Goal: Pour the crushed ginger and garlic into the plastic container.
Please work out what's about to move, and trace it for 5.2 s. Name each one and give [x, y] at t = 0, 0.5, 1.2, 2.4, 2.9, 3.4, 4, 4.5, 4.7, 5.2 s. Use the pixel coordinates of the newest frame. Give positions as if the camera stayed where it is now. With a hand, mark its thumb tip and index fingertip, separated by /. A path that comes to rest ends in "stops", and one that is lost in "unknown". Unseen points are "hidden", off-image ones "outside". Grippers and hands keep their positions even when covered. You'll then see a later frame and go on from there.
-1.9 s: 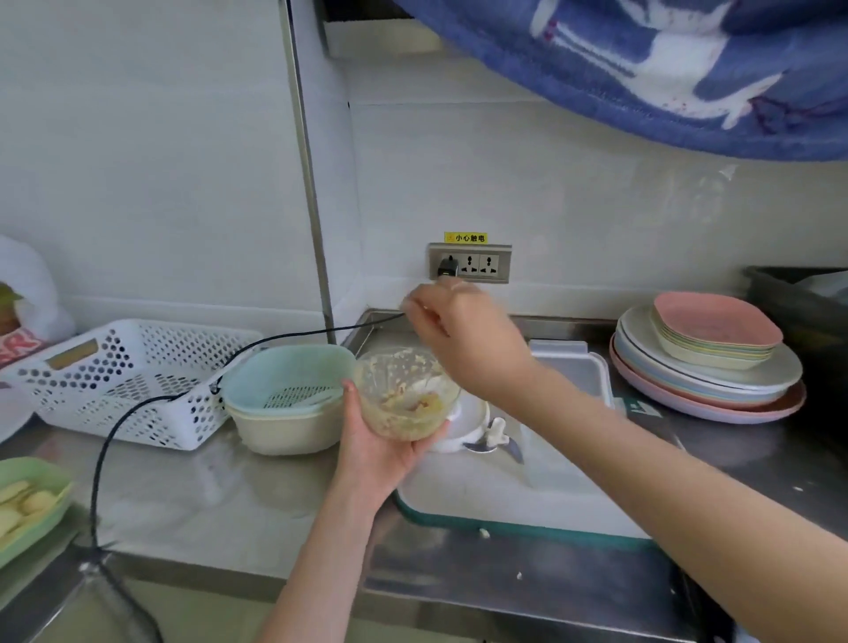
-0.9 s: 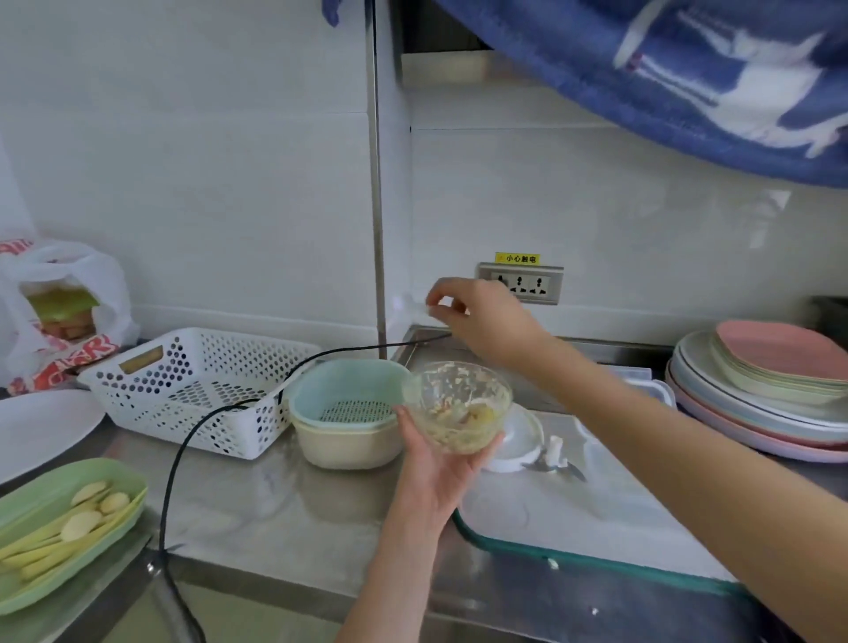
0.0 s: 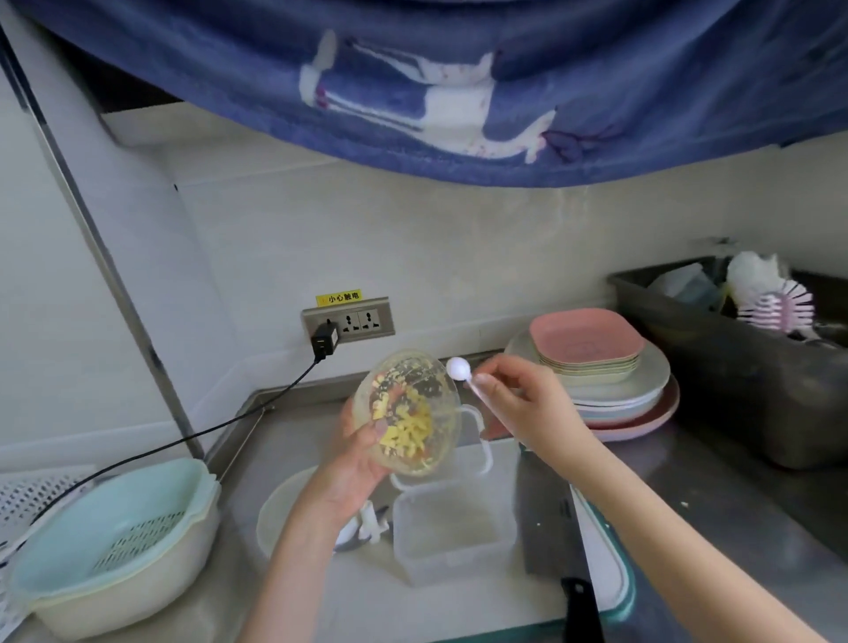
clear round chopper bowl: [408, 412] [426, 435] [437, 440] [448, 454] [439, 451] [433, 446] [446, 441] [436, 434] stops
small white plastic spoon: [469, 381] [462, 408] [453, 460] [476, 465] [469, 473] [461, 483] [456, 474] [488, 446] [484, 390] [485, 416]
left hand: [398, 421]/[400, 376] [418, 445]/[417, 400] [419, 471]/[423, 402] [435, 494]/[439, 407] [420, 495]/[431, 404] [416, 495]/[425, 401] [433, 484]/[425, 392] [419, 463]/[412, 392] [427, 466]/[417, 393] [419, 464]/[412, 390]
right hand: [474, 377]/[476, 389] [470, 419]/[463, 411] [505, 484]/[458, 461] [504, 505]/[486, 480] [487, 509]/[473, 500] [509, 507]/[456, 458] [485, 486]/[467, 459] [491, 458]/[505, 441] [542, 450]/[500, 394] [546, 459]/[483, 393]

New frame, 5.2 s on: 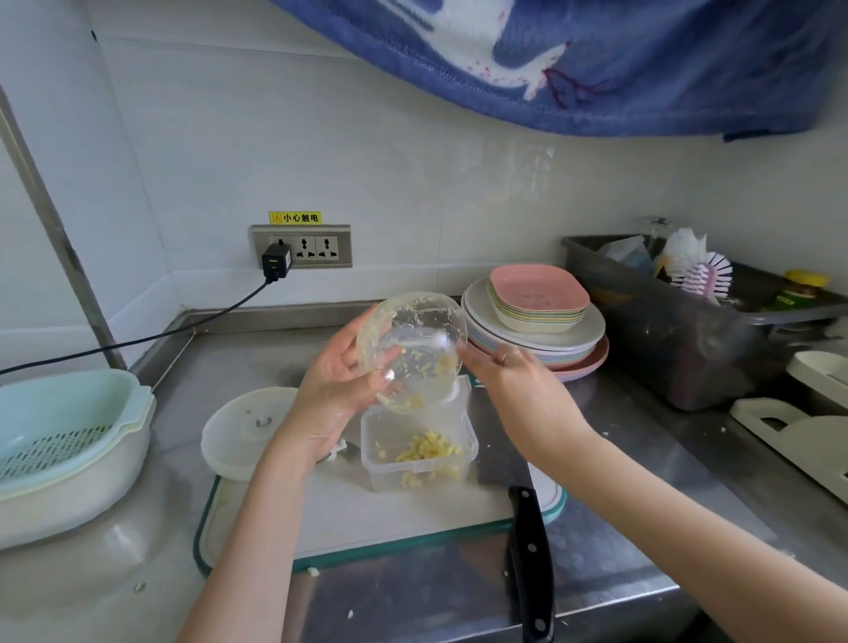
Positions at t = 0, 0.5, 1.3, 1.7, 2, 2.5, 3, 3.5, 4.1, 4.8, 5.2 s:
clear round chopper bowl: [412, 350] [411, 352] [408, 350] [392, 327] [393, 322] [380, 326] [380, 331] [376, 329] [421, 342] [423, 351] [422, 352]
small white plastic spoon: [454, 345] [433, 399] [400, 397] [400, 309] [373, 346] [390, 311] [357, 316] [362, 369] [395, 356] [411, 378] [421, 410]
left hand: [396, 380]/[386, 313] [399, 387]/[386, 313] [392, 389]/[382, 314] [373, 339]/[372, 310] [363, 336]/[368, 308] [351, 354]/[371, 304] [351, 351]/[377, 307] [314, 313]/[343, 294] [384, 341]/[386, 303] [399, 357]/[386, 324] [398, 362]/[386, 324]
right hand: [509, 385]/[458, 321] [474, 429]/[431, 382] [434, 411]/[398, 385] [446, 323]/[407, 301] [410, 356]/[373, 347] [438, 328]/[404, 317] [399, 346]/[364, 337] [407, 381]/[367, 375] [422, 367]/[397, 349] [437, 392]/[411, 377] [449, 415]/[421, 399]

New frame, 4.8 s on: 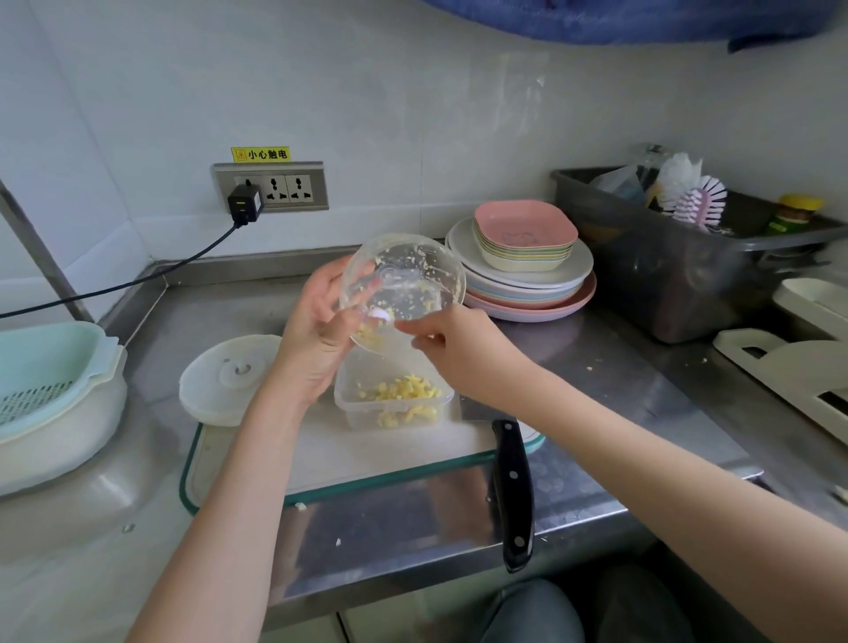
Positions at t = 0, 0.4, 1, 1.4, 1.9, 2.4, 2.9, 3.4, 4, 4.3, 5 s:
clear round chopper bowl: [403, 292] [401, 291] [410, 297] [405, 299] [404, 291] [401, 287] [388, 280] [392, 280] [401, 283] [406, 283] [408, 295]
small white plastic spoon: [391, 320] [402, 350] [421, 306] [440, 276] [441, 338] [428, 269] [400, 254] [386, 258] [392, 254] [399, 283] [420, 285]
left hand: [377, 298]/[362, 264] [375, 302]/[362, 264] [383, 306]/[370, 265] [378, 294]/[367, 265] [385, 292]/[366, 252] [360, 278]/[357, 262] [352, 277]/[348, 271] [354, 259]/[365, 245] [380, 277]/[368, 240] [380, 298]/[362, 252] [384, 310]/[371, 258]
right hand: [418, 332]/[391, 318] [430, 354]/[402, 340] [459, 314]/[425, 292] [473, 295]/[445, 266] [468, 349]/[433, 323] [465, 295]/[435, 261] [458, 277]/[410, 236] [415, 275]/[406, 289] [423, 255]/[402, 254] [428, 279]/[402, 275] [448, 294]/[424, 273]

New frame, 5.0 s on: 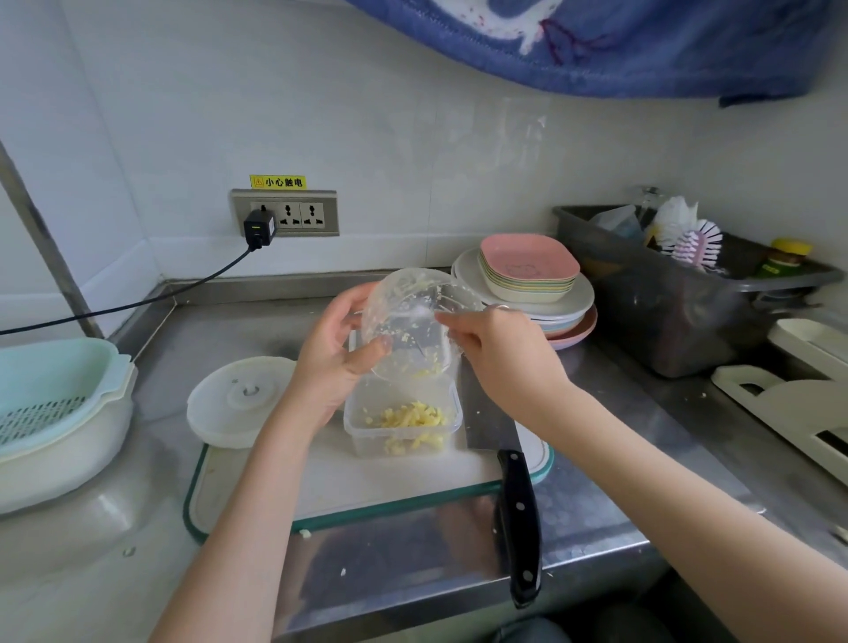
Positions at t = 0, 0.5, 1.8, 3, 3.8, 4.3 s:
clear round chopper bowl: [420, 323] [420, 329] [421, 337] [428, 340] [423, 342] [418, 331]
small white plastic spoon: [432, 314] [428, 375] [395, 364] [451, 349] [453, 318] [429, 293]
left hand: [397, 338]/[386, 286] [399, 344]/[394, 284] [394, 333]/[394, 286] [410, 348]/[400, 293] [413, 343]/[396, 295] [387, 316]/[382, 297]
right hand: [458, 323]/[436, 302] [451, 370]/[426, 356] [419, 379]/[400, 361] [474, 356]/[455, 344] [478, 330]/[454, 303] [482, 365]/[445, 303]

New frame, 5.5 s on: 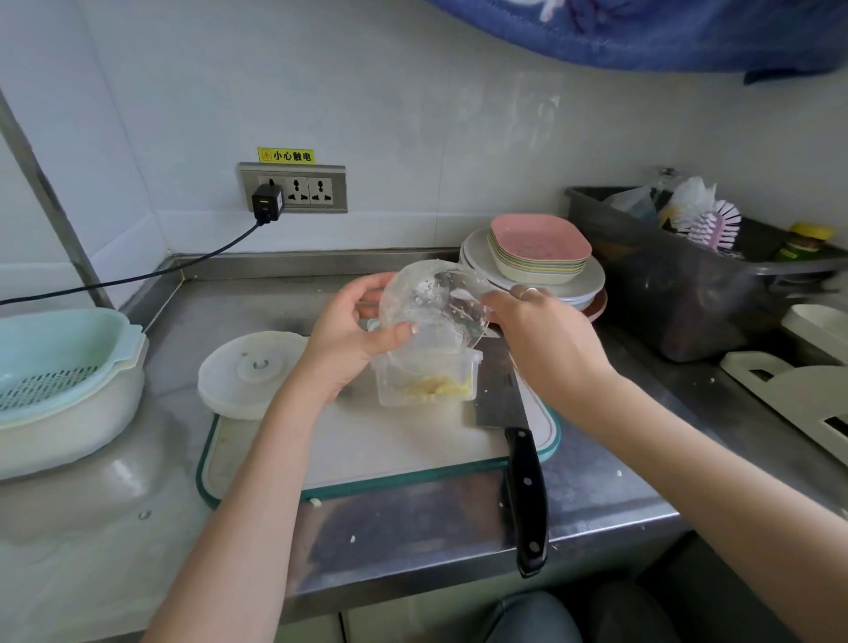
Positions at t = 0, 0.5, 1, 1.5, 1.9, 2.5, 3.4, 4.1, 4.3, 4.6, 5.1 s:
clear round chopper bowl: [435, 310] [439, 294] [414, 279] [343, 272] [286, 324] [424, 373] [433, 386] stops
small white plastic spoon: [473, 300] [450, 325] [451, 329] [444, 397] [441, 402] [491, 270] [503, 389] [518, 396] stops
clear plastic container with hinged lid: [425, 375] [425, 375] [425, 375] [425, 375] [425, 375] [458, 300] [386, 343] [432, 303] [434, 290] [446, 313] [403, 262]
left hand: [424, 329]/[406, 278] [427, 337]/[402, 272] [400, 297]/[374, 270] [298, 256]/[318, 272] [225, 304]/[254, 329] [365, 332]/[370, 361] [344, 291]/[343, 266] [437, 345]/[410, 261] [440, 335]/[405, 275] [460, 321]/[453, 256] [399, 298]/[379, 189]
right hand: [518, 316]/[489, 290] [461, 325]/[453, 320] [469, 334]/[458, 324] [448, 397]/[446, 398] [460, 404]/[475, 401] [500, 300]/[525, 320] [517, 311]/[510, 324] [468, 264]/[464, 269] [454, 305]/[462, 257] [466, 288]/[458, 260] [410, 285]/[422, 224]

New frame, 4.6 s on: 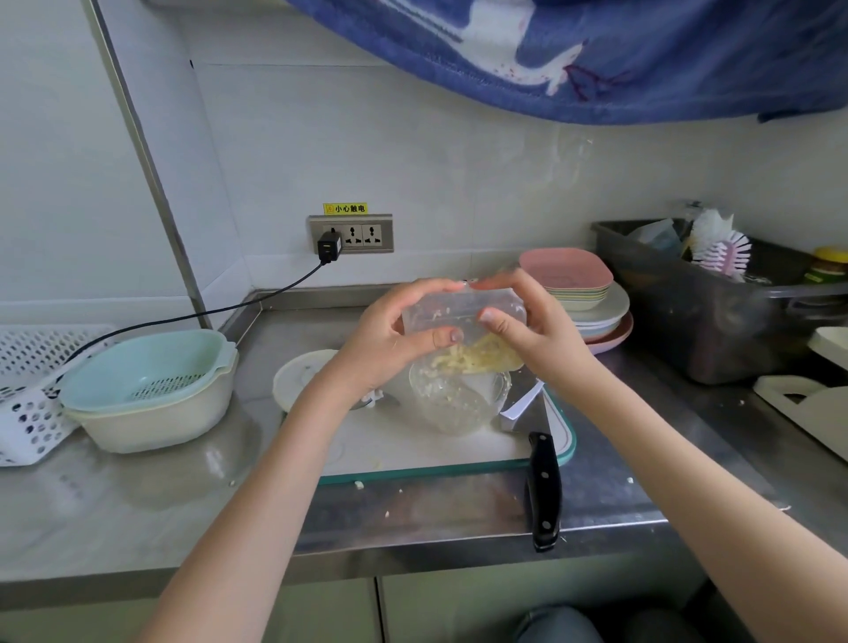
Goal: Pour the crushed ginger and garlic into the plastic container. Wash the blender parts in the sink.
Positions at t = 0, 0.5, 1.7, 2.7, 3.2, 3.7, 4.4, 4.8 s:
clear round chopper bowl: [460, 395] [460, 395] [460, 395] [457, 329] outside outside outside outside
clear plastic container with hinged lid: [465, 330] [436, 291] [420, 322] [420, 322] [420, 322] hidden hidden hidden
round white chopper lid: [313, 382] [313, 382] [319, 381] [364, 321] outside outside outside outside
chopper blade with white shaft: [372, 396] [372, 396] [372, 387] [463, 344] outside outside outside outside
left hand: [469, 332]/[465, 284] [429, 320]/[413, 235] [336, 385]/[315, 353] [362, 315]/[351, 298] outside unknown
right hand: [474, 308]/[470, 287] [437, 309]/[448, 260] [362, 398]/[362, 384] [438, 369]/[467, 256] outside outside unknown

